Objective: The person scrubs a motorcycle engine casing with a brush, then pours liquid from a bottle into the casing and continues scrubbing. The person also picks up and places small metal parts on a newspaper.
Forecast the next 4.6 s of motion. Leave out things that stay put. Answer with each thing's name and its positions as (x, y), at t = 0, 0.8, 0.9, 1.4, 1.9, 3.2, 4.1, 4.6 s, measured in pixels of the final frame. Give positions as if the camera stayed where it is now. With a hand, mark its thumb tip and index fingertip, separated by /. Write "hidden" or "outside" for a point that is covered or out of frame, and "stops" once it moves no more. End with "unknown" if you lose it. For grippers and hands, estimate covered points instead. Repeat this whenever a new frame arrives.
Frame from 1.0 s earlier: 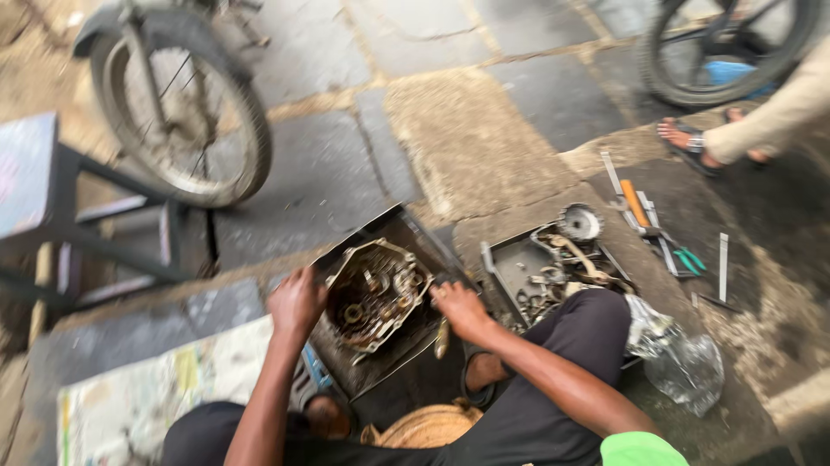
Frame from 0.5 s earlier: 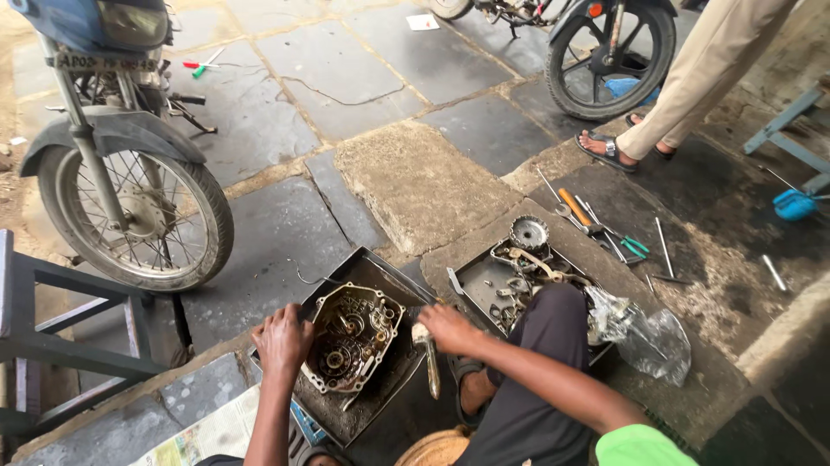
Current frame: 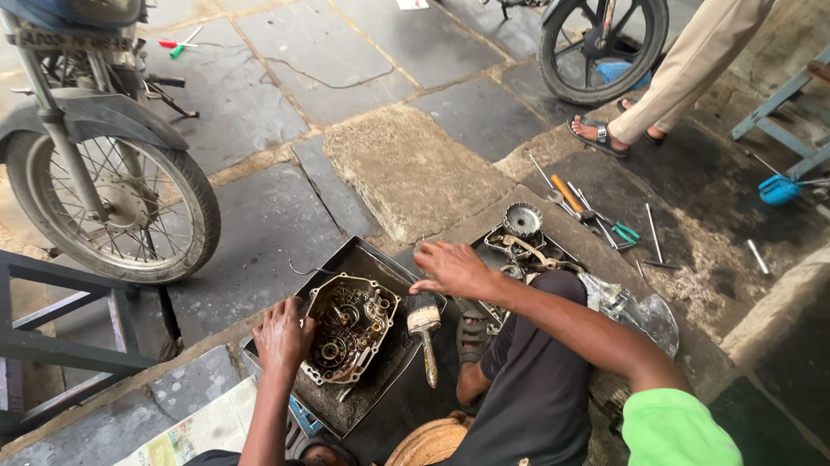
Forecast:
left hand: (309, 319)/(296, 305) (325, 332)/(286, 310) (317, 338)/(281, 320) (302, 354)/(282, 359) (301, 349)/(281, 361) (286, 344)/(274, 346) (299, 319)/(268, 314) (307, 334)/(283, 318)
right hand: (418, 289)/(424, 263) (439, 196)/(463, 155) (429, 212)/(442, 183) (409, 299)/(416, 289) (429, 255)/(419, 259) (434, 248)/(431, 242) (494, 151)/(493, 177) (444, 243)/(452, 236)

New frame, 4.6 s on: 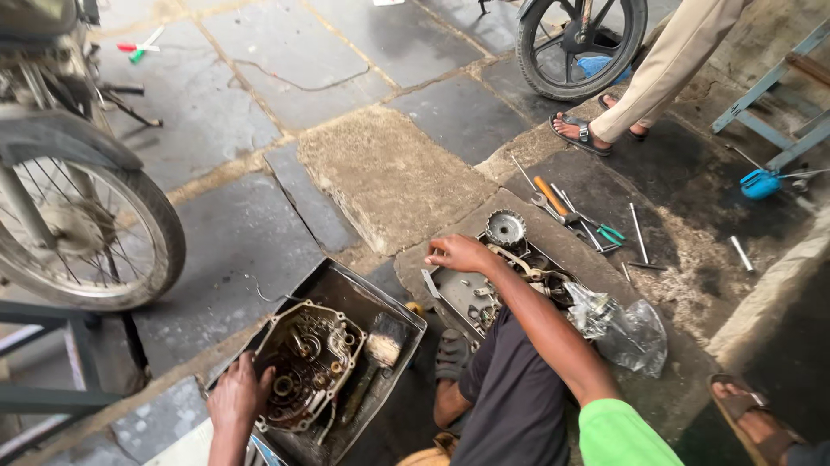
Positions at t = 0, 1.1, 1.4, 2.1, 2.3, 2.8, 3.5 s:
small flat metal strip: (429, 282) (429, 282) (429, 282) (429, 282) (429, 282) (427, 286) (492, 144)
left hand: (278, 365)/(252, 349) (280, 374)/(253, 345) (276, 373)/(250, 346) (258, 387)/(231, 360) (257, 388)/(232, 361) (251, 393)/(220, 367) (267, 357)/(236, 330)
right hand: (423, 261)/(431, 251) (428, 293)/(432, 281) (418, 275)/(423, 270) (455, 271)/(460, 265) (460, 267)/(467, 265) (422, 289)/(436, 288) (501, 157)/(498, 159)

